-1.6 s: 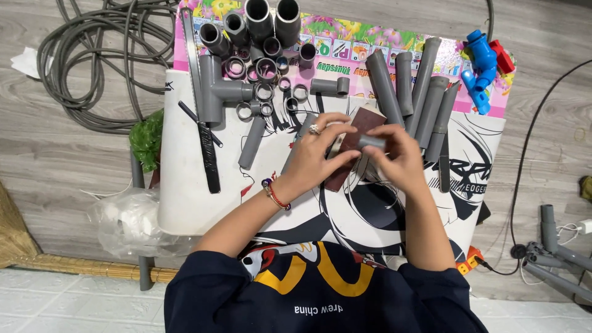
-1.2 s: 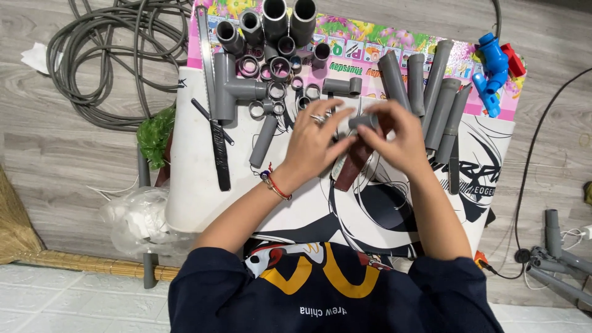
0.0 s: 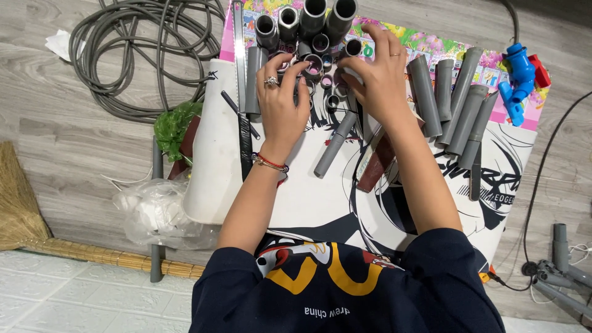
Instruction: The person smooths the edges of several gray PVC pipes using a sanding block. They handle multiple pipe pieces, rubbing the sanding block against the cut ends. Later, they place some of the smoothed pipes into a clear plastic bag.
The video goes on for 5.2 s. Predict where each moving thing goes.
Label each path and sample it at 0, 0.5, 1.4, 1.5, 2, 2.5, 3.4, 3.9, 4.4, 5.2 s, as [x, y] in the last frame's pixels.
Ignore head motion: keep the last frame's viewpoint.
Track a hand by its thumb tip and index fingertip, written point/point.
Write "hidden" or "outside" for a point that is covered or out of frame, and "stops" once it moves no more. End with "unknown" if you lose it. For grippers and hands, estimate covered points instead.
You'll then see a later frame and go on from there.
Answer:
short gray PVC pipe: [320, 44] [320, 44] [320, 44] [320, 44] [322, 46] [354, 66] [421, 142] [409, 148] [401, 151] [421, 141]
reddish-brown sanding block: [379, 159] [379, 159] [379, 159] [379, 159] [379, 159] [379, 159] [379, 159] [386, 152] [385, 151] [388, 146]
left hand: [298, 79]/[306, 64] [300, 85]/[308, 67] [300, 82]/[305, 66] [300, 80]/[304, 65] [298, 80]/[302, 65] [297, 80]/[300, 65] [364, 135]/[368, 125] [373, 166]/[376, 153] [375, 169]/[374, 152] [386, 192]/[392, 162]
right hand: [345, 71]/[342, 64] [348, 73]/[344, 64] [351, 85]/[355, 80] [351, 82]/[354, 77] [336, 49]/[330, 51] [349, 68]/[347, 69] [426, 147]/[431, 150] [400, 152]/[407, 139] [392, 155]/[401, 141] [434, 145]/[425, 130]

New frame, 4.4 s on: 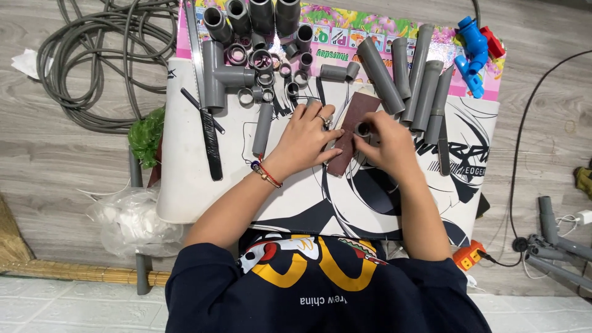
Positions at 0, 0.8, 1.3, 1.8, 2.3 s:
short gray PVC pipe: [364, 130] [382, 117] [363, 124] hidden hidden
left hand: [341, 151]/[338, 134] [353, 172]/[355, 142] [348, 163]/[350, 122] [349, 167]/[344, 118] [348, 168]/[345, 118]
right hand: [356, 135]/[362, 120] [393, 120]/[384, 107] [358, 122]/[361, 114] [346, 120]/[359, 123] [347, 114]/[359, 118]

